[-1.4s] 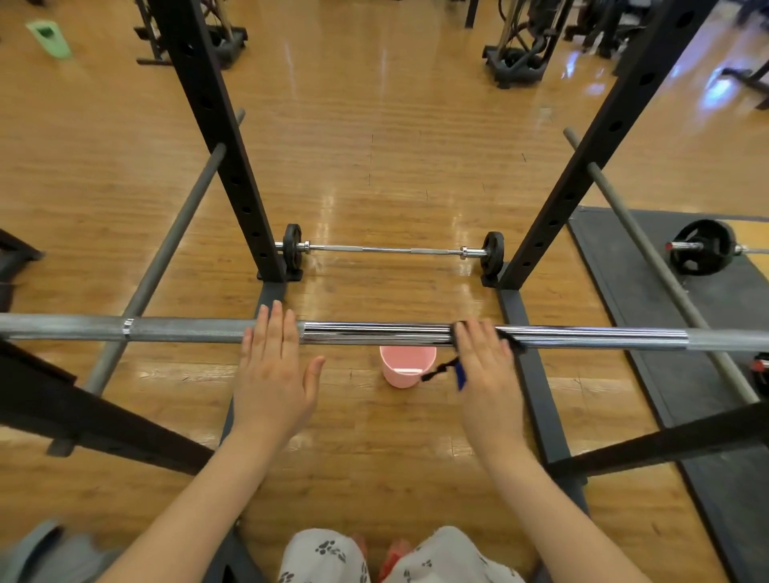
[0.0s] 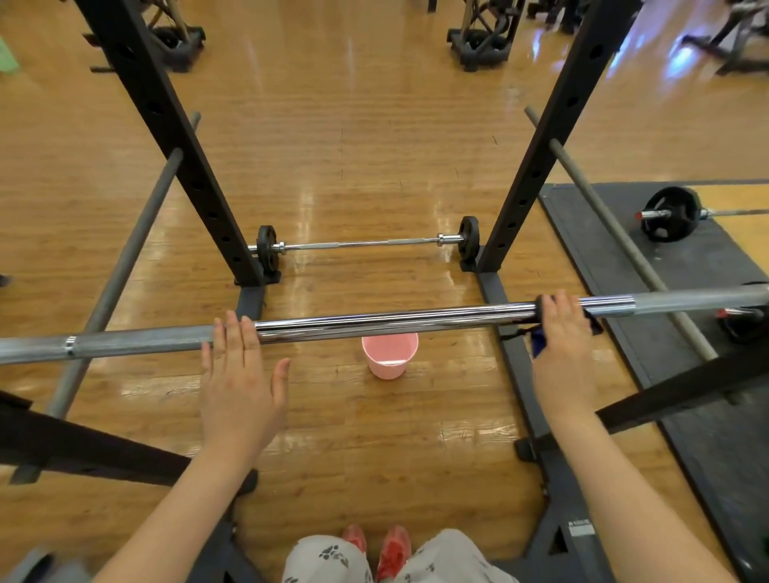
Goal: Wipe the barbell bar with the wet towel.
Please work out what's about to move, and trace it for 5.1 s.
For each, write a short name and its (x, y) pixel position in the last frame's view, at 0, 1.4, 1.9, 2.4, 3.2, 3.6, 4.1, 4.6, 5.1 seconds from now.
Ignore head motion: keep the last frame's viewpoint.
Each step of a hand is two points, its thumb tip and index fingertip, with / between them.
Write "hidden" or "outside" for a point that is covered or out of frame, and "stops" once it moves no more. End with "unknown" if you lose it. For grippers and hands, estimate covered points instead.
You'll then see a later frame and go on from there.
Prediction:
black and blue towel: (547, 329) (521, 321) (369, 324) (317, 323) (372, 321) (374, 316) (366, 323) (372, 323) (384, 322)
left hand: (283, 355)/(239, 324) (285, 351)/(240, 326) (277, 360)/(241, 324) (266, 357)/(242, 316) (260, 323)/(239, 332) (256, 294)/(226, 334) (238, 339)/(237, 323) (246, 339)/(236, 315) (253, 335)/(236, 323)
right hand: (552, 350)/(551, 297) (520, 350)/(522, 300) (357, 365)/(341, 318) (289, 359)/(281, 325) (357, 356)/(335, 313) (353, 368)/(332, 317) (342, 372)/(320, 319) (345, 366)/(327, 315) (348, 351)/(339, 316)

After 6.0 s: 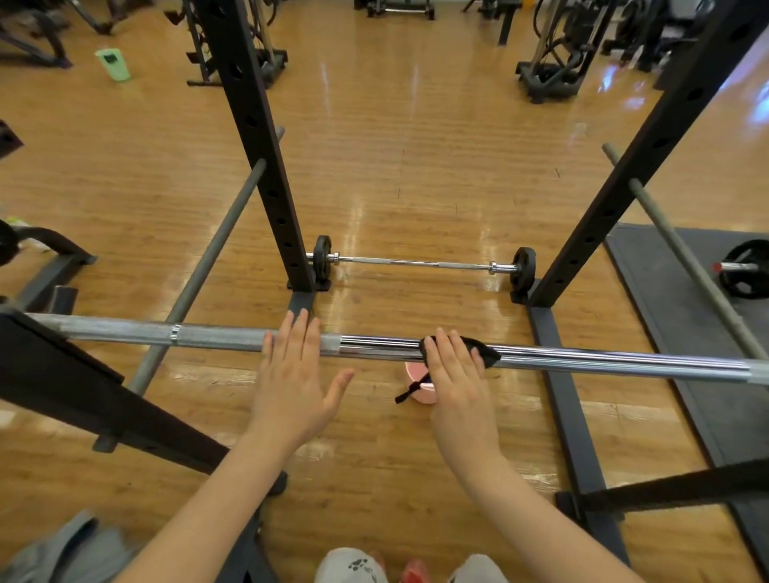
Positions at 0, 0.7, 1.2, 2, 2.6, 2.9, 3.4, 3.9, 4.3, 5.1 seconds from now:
black and blue towel: (473, 351) (489, 354) (549, 384) (608, 372) (504, 354) (473, 353) (390, 347) (216, 365) (117, 389) outside
left hand: (352, 363)/(313, 310) (356, 365)/(313, 321) (360, 366)/(310, 324) (359, 368)/(308, 323) (359, 368)/(310, 326) (358, 369)/(315, 321) (264, 384)/(248, 344) (111, 419)/(109, 374) outside outside
right hand: (444, 382)/(432, 336) (468, 381)/(459, 339) (563, 397)/(557, 344) (595, 398)/(593, 344) (467, 378)/(460, 340) (446, 380)/(433, 335) (347, 385)/(344, 329) (202, 419)/(170, 364) (103, 468)/(62, 398) outside

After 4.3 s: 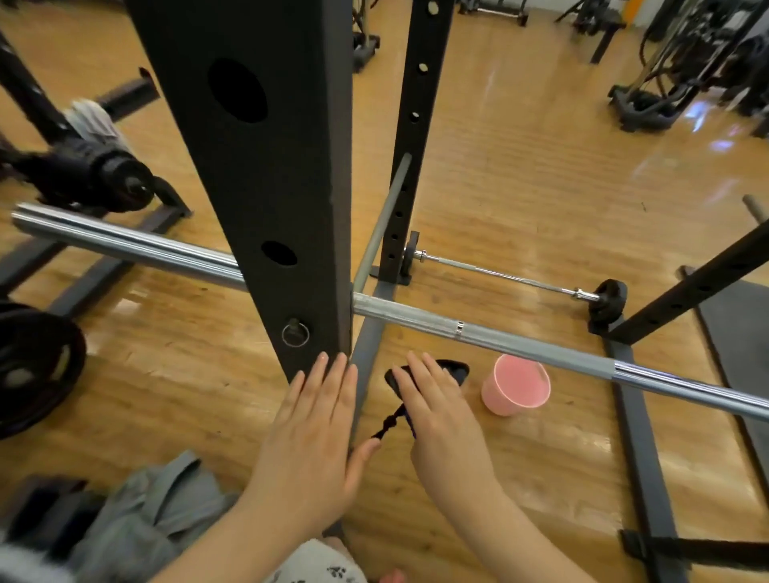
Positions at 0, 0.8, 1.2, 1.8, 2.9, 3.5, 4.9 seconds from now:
black and blue towel: (437, 374) (201, 346) (237, 282) (241, 290) (254, 301) (244, 289) (249, 275)
left hand: (372, 422)/(342, 371) (147, 324)/(138, 295) (198, 277)/(196, 234) (81, 245)/(79, 206) (65, 213)/(76, 197) (67, 222)/(63, 192) (69, 221)/(67, 196)
right hand: (418, 441)/(397, 373) (219, 376)/(188, 310) (244, 308)/(236, 247) (246, 306)/(245, 260) (255, 328)/(259, 279) (253, 302)/(268, 250) (254, 285)/(268, 247)

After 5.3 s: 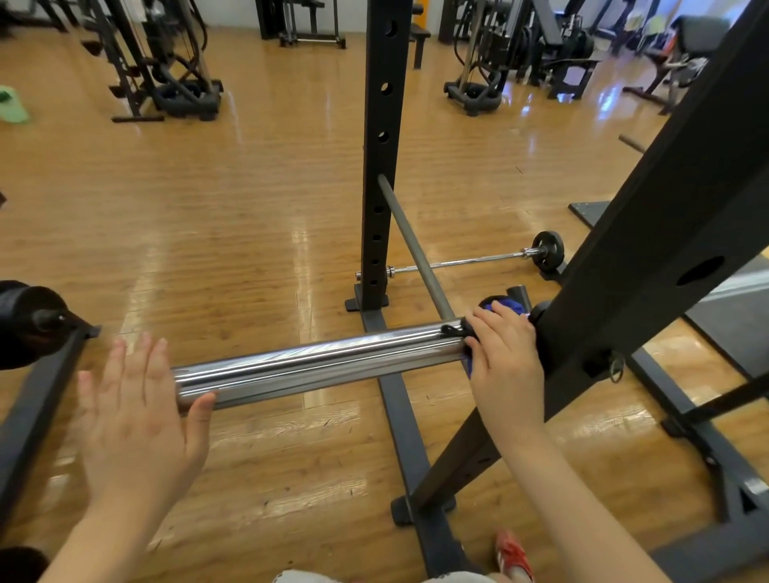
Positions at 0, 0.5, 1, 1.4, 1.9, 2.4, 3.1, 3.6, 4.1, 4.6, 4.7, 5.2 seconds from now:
black and blue towel: (490, 320) (483, 355) (482, 354) (483, 367) (483, 389) (485, 395) (485, 384) (480, 370) (482, 385) (498, 393) (490, 370) (474, 364)
long chrome barbell bar without plates: (318, 365) (318, 365) (318, 365) (318, 365) (318, 365) (416, 355) (345, 352) (338, 352) (329, 353) (413, 353) stops
left hand: (209, 376)/(154, 349) (207, 376)/(154, 349) (208, 376)/(155, 350) (338, 357)/(302, 316) (466, 323)/(455, 270) (524, 335)/(483, 332) (483, 347)/(481, 295) (489, 342)/(478, 302) (500, 333)/(492, 313) (528, 315)/(488, 328) (520, 308)/(495, 321) (484, 296)/(503, 307)
right hand: (477, 338)/(473, 317) (497, 366)/(488, 323) (494, 379)/(487, 327) (501, 381)/(489, 331) (501, 398)/(495, 343) (503, 404)/(498, 356) (502, 377)/(507, 335) (495, 358)/(506, 320) (498, 391)/(500, 342) (512, 393)/(518, 346) (507, 372)/(511, 326) (487, 364)/(504, 320)

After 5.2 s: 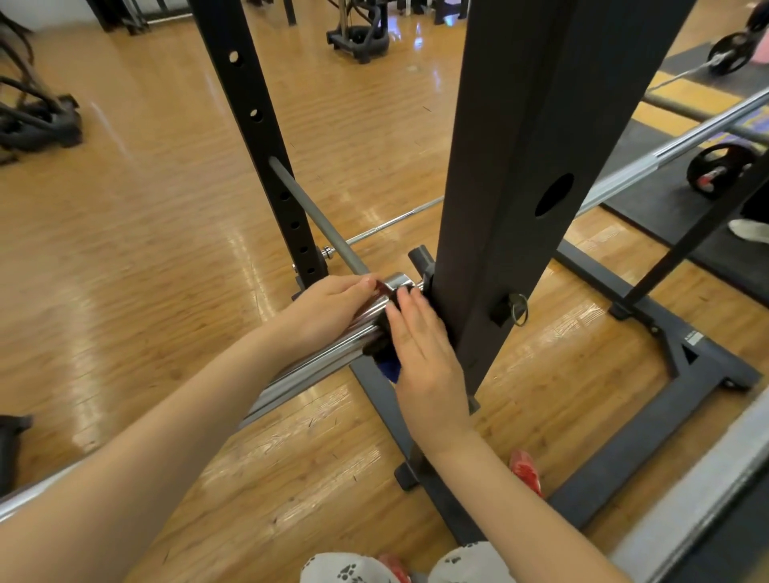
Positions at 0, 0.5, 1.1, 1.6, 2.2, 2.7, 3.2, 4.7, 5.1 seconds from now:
black and blue towel: (386, 350) (409, 377) (394, 350) (397, 353) (392, 346) (368, 344) (359, 347) (374, 340) (376, 335)
long chrome barbell bar without plates: (306, 369) (311, 369) (318, 363) (195, 414) (215, 415) (205, 421) stops
left hand: (374, 275)/(397, 281) (395, 276)/(402, 287) (416, 276)/(402, 295) (376, 288)/(369, 274) (141, 456)/(109, 419) (4, 512)/(12, 485) (2, 500)/outside (74, 505)/outside (69, 520)/outside
right hand: (402, 343)/(401, 295) (427, 374)/(415, 326) (418, 347)/(408, 301) (419, 356)/(405, 312) (413, 329)/(387, 293) (372, 327)/(364, 295) (357, 325)/(351, 289) (386, 329)/(372, 300) (393, 325)/(372, 292)

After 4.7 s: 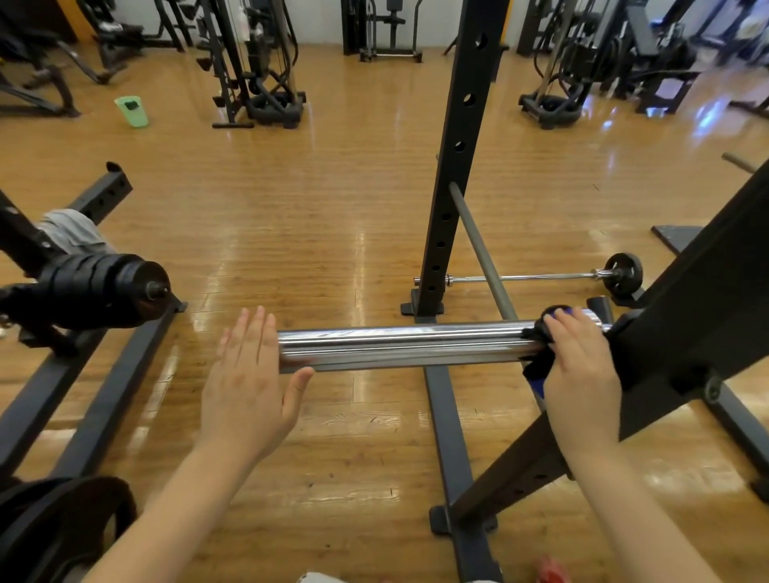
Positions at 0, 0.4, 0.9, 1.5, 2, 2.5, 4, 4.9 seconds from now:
black and blue towel: (542, 353) (545, 351) (539, 355) (545, 371) (538, 355) (540, 359) (550, 389) (535, 351)
left hand: (308, 356)/(259, 321) (301, 364)/(248, 331) (308, 378)/(256, 340) (309, 377)/(254, 331) (309, 357)/(259, 323) (304, 347)/(266, 325) (311, 376)/(263, 335) (315, 360)/(264, 324)
right hand: (560, 348)/(554, 320) (565, 348)/(558, 313) (559, 360)/(556, 327) (564, 384)/(557, 347) (554, 366)/(551, 329) (556, 366)/(551, 332) (573, 388)/(564, 350) (546, 355)/(545, 323)

